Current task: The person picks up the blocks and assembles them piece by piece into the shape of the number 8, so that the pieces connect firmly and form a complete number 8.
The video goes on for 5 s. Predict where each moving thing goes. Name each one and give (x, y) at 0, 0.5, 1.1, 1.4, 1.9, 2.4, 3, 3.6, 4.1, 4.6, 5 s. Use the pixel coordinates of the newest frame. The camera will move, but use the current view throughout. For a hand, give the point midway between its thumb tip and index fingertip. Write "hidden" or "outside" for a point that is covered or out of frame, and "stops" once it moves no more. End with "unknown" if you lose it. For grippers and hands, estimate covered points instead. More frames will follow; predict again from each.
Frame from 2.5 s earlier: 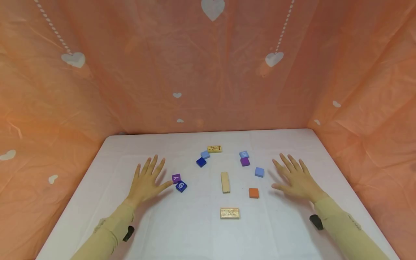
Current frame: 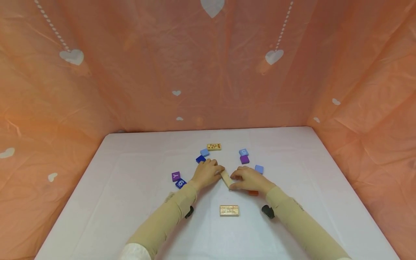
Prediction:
orange square tile: (254, 193) (254, 193) (254, 193) (254, 193) (254, 193) (254, 193) (253, 190) (251, 189) (246, 186) (243, 184) (242, 183)
right hand: (228, 184) (232, 182) (232, 178) (233, 178) (232, 177) (241, 179) (253, 191) (252, 190) (246, 187) (243, 186) (242, 185)

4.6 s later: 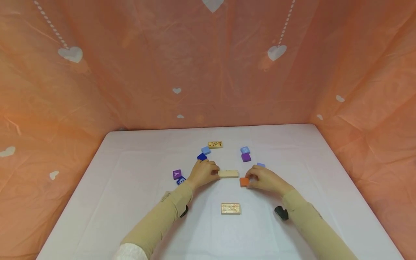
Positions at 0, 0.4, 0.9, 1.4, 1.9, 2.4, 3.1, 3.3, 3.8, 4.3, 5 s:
light blue square tile: (261, 165) (261, 165) (261, 165) (261, 165) (261, 165) (261, 166) (260, 167) (260, 166) (260, 166) (251, 167) (241, 167)
right hand: (244, 184) (243, 183) (243, 182) (244, 182) (243, 182) (244, 178) (256, 170) (259, 167) (261, 168) (252, 168) (242, 167)

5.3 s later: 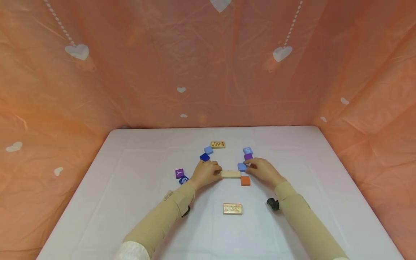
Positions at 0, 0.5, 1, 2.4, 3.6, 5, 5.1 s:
plain dark blue tile: (205, 157) (205, 157) (205, 157) (205, 157) (205, 157) (213, 166) (214, 167)
left hand: (220, 175) (220, 175) (220, 175) (217, 175) (201, 160) (208, 166) (209, 167)

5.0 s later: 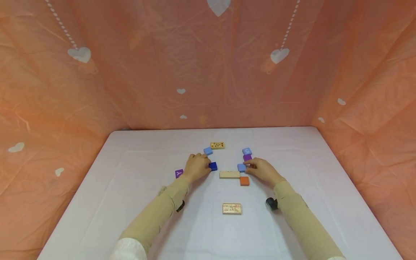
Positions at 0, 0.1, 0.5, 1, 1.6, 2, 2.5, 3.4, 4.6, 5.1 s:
left hand: (208, 167) (208, 167) (210, 168) (210, 168) (211, 168) (211, 168) (210, 168) (187, 176) (181, 181) (184, 181)

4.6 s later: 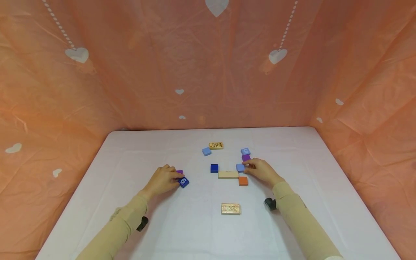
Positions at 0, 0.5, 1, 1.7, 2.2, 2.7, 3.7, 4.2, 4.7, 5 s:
blue number 6 tile: (184, 182) (188, 182) (195, 183) (209, 183) (214, 183) stops
left hand: (179, 181) (183, 182) (192, 183) (205, 184) (210, 184) stops
right hand: (241, 168) (240, 168) (240, 168) (241, 168) (241, 168) (240, 168) (241, 169) (242, 166) (246, 161) (246, 159)

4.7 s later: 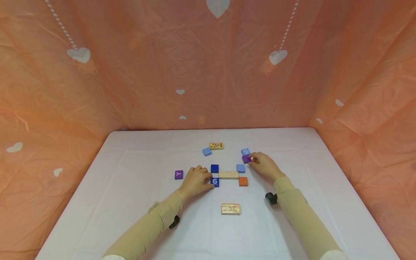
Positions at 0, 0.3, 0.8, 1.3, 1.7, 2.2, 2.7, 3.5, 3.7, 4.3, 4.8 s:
plain purple tile: (246, 159) (246, 159) (246, 159) (246, 159) (246, 158) (244, 160) (239, 160) stops
right hand: (246, 161) (246, 159) (246, 159) (245, 158) (246, 157) (244, 159) (239, 159) stops

